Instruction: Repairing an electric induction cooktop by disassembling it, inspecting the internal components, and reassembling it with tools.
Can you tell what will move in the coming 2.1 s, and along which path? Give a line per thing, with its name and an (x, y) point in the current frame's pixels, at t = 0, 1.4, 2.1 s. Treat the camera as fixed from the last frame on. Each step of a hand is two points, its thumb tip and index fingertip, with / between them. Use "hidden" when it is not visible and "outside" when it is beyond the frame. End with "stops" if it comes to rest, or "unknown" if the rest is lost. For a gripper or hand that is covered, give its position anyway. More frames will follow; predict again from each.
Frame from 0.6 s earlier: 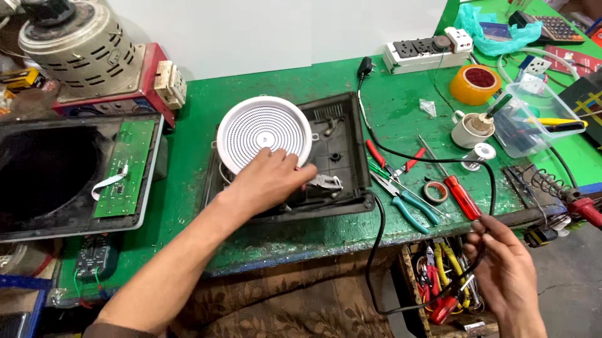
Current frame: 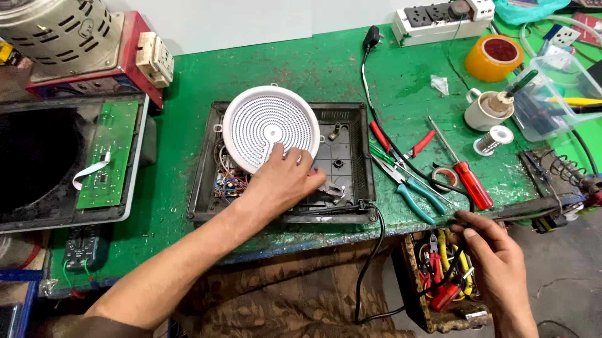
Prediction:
red-handled pliers: (323, 184) (431, 292) (469, 167)
black power cord with plug: (468, 211) (386, 239) (386, 239)
left hand: (303, 176)/(311, 172) (378, 337)/(381, 293) (196, 153)/(194, 137)
right hand: (466, 232)/(461, 214) (437, 273)/(426, 261) (474, 169)/(472, 156)

